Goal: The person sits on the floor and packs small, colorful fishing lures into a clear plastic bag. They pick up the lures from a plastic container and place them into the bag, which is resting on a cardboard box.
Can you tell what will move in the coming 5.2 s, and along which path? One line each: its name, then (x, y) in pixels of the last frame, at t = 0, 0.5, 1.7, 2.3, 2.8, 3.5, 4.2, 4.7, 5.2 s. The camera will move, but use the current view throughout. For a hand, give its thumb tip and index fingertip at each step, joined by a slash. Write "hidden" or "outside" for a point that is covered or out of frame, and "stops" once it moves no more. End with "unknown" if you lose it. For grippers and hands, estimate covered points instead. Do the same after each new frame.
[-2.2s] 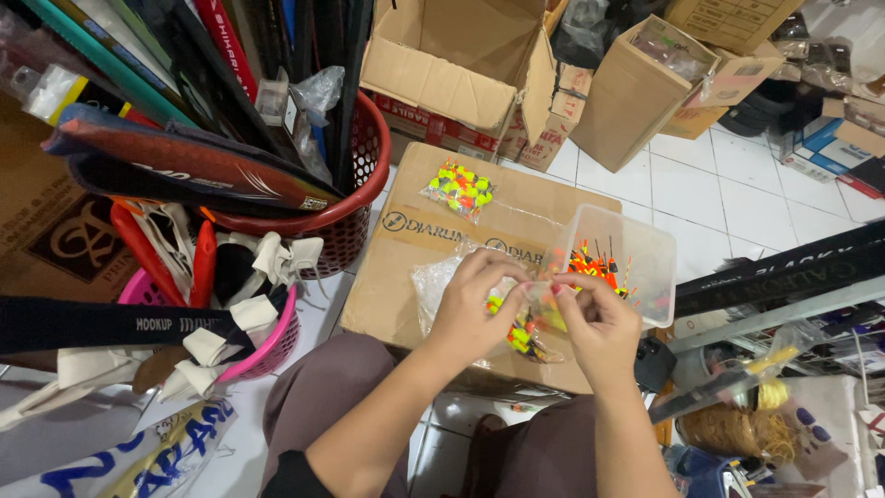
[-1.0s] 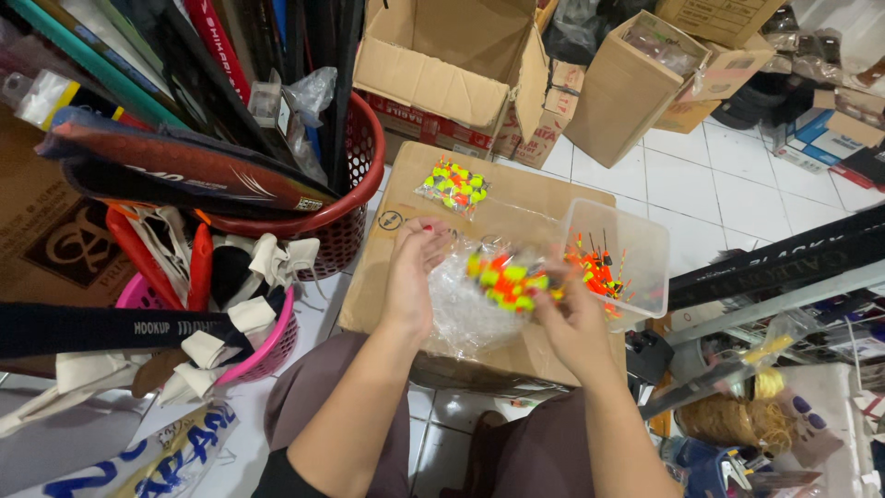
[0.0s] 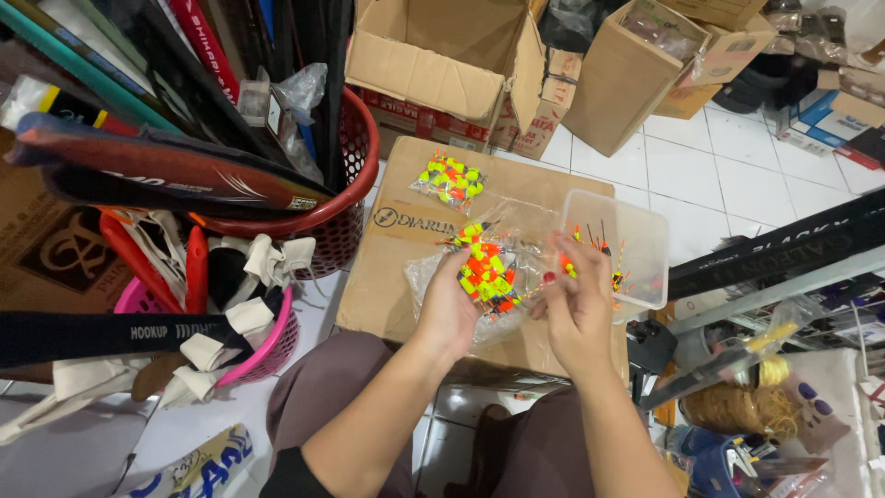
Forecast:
clear plastic bag of colorful fishing floats: (488, 270) (495, 275) (502, 284) (491, 277) (538, 305) (534, 303) (523, 300) (515, 274) (489, 267)
left hand: (472, 246)/(471, 249) (477, 251)/(473, 247) (491, 262)/(484, 255) (458, 246)/(473, 245) (518, 309)/(534, 279) (523, 299)/(518, 293) (523, 308)/(515, 302) (478, 268)/(497, 283) (459, 244)/(479, 241)
right hand: (555, 277)/(561, 237) (591, 272)/(576, 248) (559, 273)/(555, 275) (573, 269)/(599, 231) (567, 272)/(558, 263) (582, 270)/(573, 269) (573, 281)/(554, 258) (553, 285)/(562, 248) (586, 279)/(562, 269)

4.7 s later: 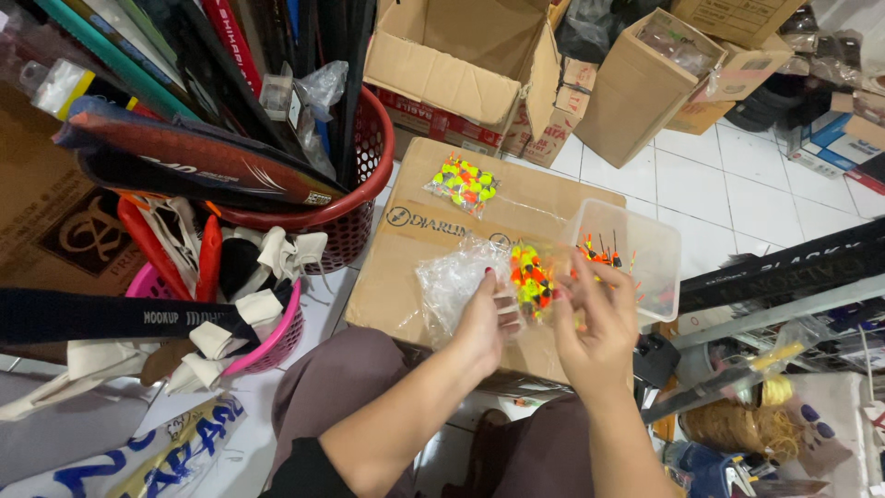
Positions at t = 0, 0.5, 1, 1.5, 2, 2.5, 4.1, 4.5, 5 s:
clear plastic bag of colorful fishing floats: (532, 279) (505, 271) (511, 282) (516, 289) (490, 272) (484, 268) (524, 306) (535, 291) (503, 277)
left hand: (492, 271)/(510, 288) (475, 247)/(494, 245) (483, 257)/(501, 248) (503, 268)/(513, 266) (457, 248)/(478, 243) (450, 242)/(475, 238) (612, 486)/(604, 478) (489, 267)/(486, 284) (480, 253)/(489, 253)
right hand: (569, 292)/(581, 255) (601, 288)/(579, 277) (574, 282)/(580, 263) (538, 301)/(548, 292) (650, 269)/(652, 268) (621, 273)/(640, 247) (547, 287)/(546, 282) (572, 281)/(572, 275) (576, 296)/(559, 287)

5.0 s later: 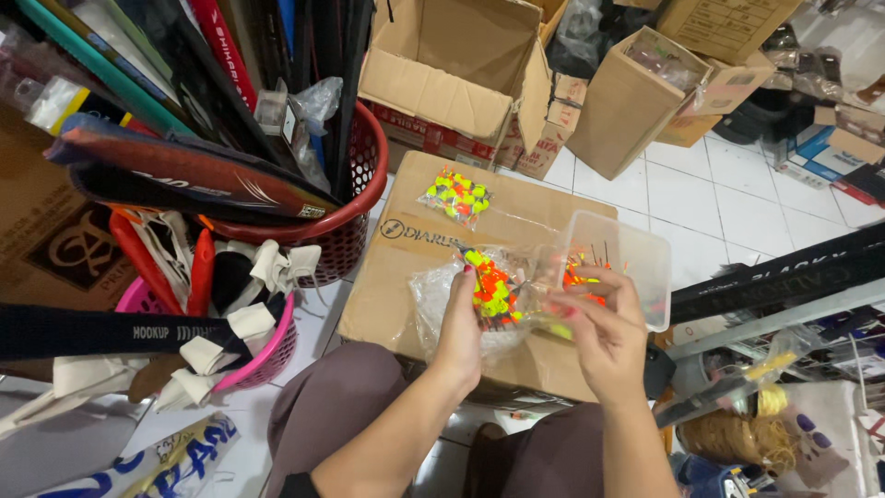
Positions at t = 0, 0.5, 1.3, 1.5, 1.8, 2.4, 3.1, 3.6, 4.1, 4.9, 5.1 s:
clear plastic bag of colorful fishing floats: (496, 288) (502, 293) (493, 295) (488, 297) (490, 298) (501, 300) (506, 308) (509, 304) (497, 299) (498, 301) (508, 308)
orange fishing float: hidden hidden (532, 298) (639, 271) (610, 263) hidden hidden hidden hidden hidden hidden
left hand: (473, 264)/(483, 264) (486, 273)/(495, 270) (470, 269)/(485, 273) (468, 263)/(481, 274) (473, 264)/(475, 272) (482, 272)/(488, 282) (494, 266)/(484, 272) (499, 267)/(471, 278) (479, 269)/(478, 276) (476, 268)/(483, 269) (491, 276)/(492, 271)
right hand: (569, 306)/(552, 297) (552, 312)/(547, 299) (568, 295)/(569, 289) (669, 282)/(670, 282) (634, 273)/(637, 270) (564, 315)/(545, 307) (544, 308)/(550, 304) (550, 299)/(551, 292) (643, 268)/(648, 267) (591, 293)/(583, 284) (558, 306)/(550, 294)

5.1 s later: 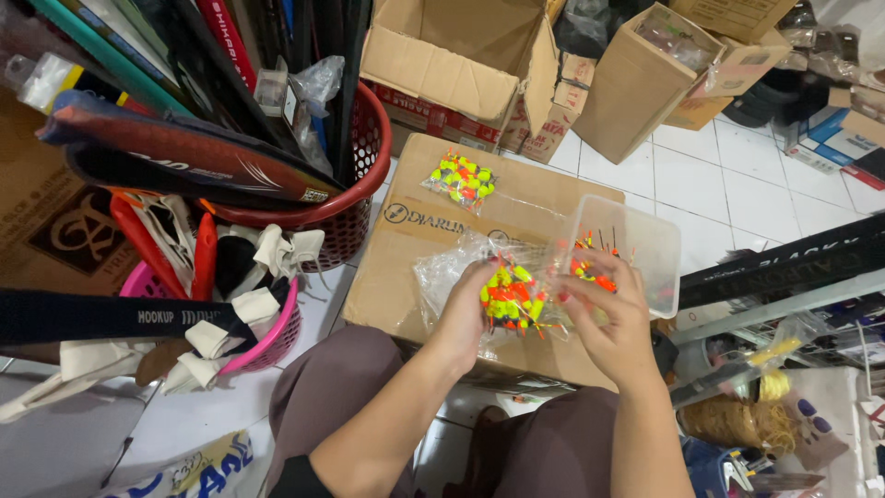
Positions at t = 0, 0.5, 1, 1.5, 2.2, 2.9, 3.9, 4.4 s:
clear plastic bag of colorful fishing floats: (514, 295) (515, 289) (518, 297) (519, 299) (503, 286) (491, 276) (506, 281) (516, 295)
yellow fishing float: hidden hidden hidden hidden (548, 287) (630, 246) hidden hidden
left hand: (497, 262)/(498, 257) (510, 279)/(498, 258) (501, 284)/(505, 261) (505, 283)/(503, 260) (489, 265)/(488, 258) (479, 246)/(479, 252) (503, 258)/(498, 252) (512, 266)/(506, 254)
right hand: (566, 293)/(558, 280) (555, 294)/(566, 285) (534, 318)/(547, 284) (564, 301)/(554, 289) (581, 277)/(578, 274) (661, 261)/(665, 265) (594, 286)/(576, 275) (563, 291)/(563, 285)

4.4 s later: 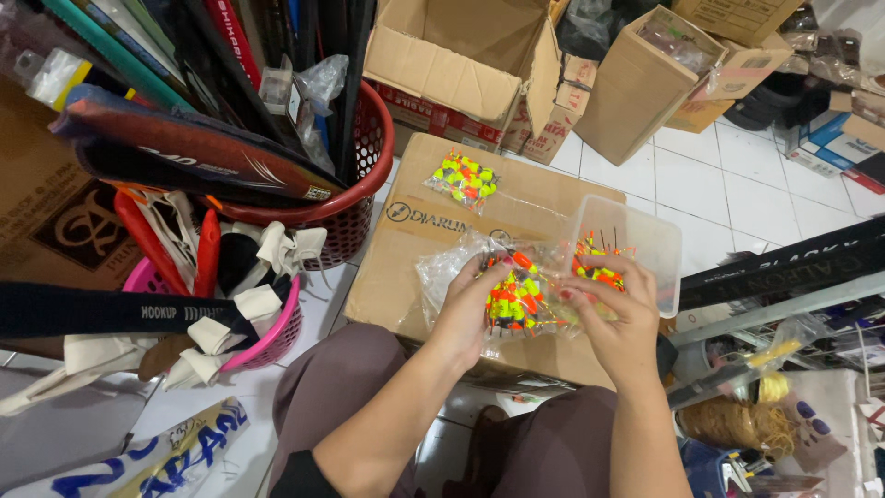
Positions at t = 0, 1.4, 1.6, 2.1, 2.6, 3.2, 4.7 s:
clear plastic bag of colorful fishing floats: (517, 293) (521, 302) (519, 302) (515, 304) (498, 292) (503, 286) (506, 284)
orange fishing float: hidden hidden hidden (534, 276) (623, 248) hidden hidden
left hand: (514, 264)/(507, 253) (521, 297)/(517, 267) (514, 296)/(508, 269) (508, 287)/(504, 269) (488, 269)/(482, 257) (491, 263)/(488, 252) (510, 296)/(473, 254)
right hand: (564, 290)/(564, 284) (556, 303)/(560, 294) (559, 303)/(559, 292) (578, 289)/(578, 285) (660, 260)/(663, 260) (611, 290)/(610, 265) (563, 301)/(547, 292)

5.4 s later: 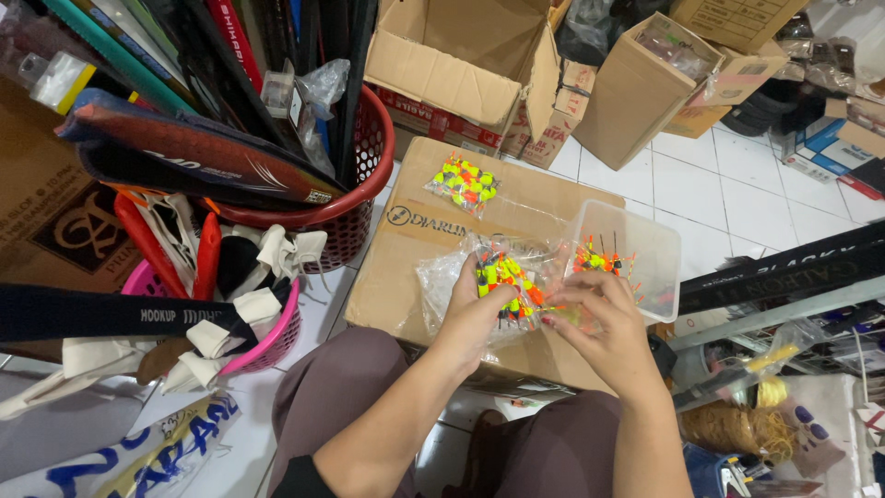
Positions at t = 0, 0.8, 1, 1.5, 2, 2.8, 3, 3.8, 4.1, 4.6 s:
clear plastic bag of colorful fishing floats: (512, 288) (502, 288) (500, 289) (499, 287) (480, 281) (491, 288) (495, 287) (502, 290) stops
orange fishing float: (535, 296) (546, 285) (541, 287) (538, 287) (611, 268) hidden hidden hidden hidden hidden
orange fishing float: hidden hidden hidden hidden hidden hidden hidden hidden (531, 303) (546, 287)
left hand: (518, 298)/(483, 258) (507, 275)/(490, 257) (512, 273)/(495, 255) (510, 269)/(494, 254) (483, 259)/(471, 254) (486, 256)/(478, 256) (489, 260)/(483, 257) (496, 270)/(492, 250) stops
right hand: (547, 315)/(550, 299) (572, 295)/(575, 289) (566, 297)/(570, 292) (564, 297)/(566, 291) (631, 276)/(636, 274) (627, 277)/(621, 275) (590, 294)/(583, 279) (558, 304)/(554, 296) (572, 298)/(570, 288) (595, 289)/(596, 282)

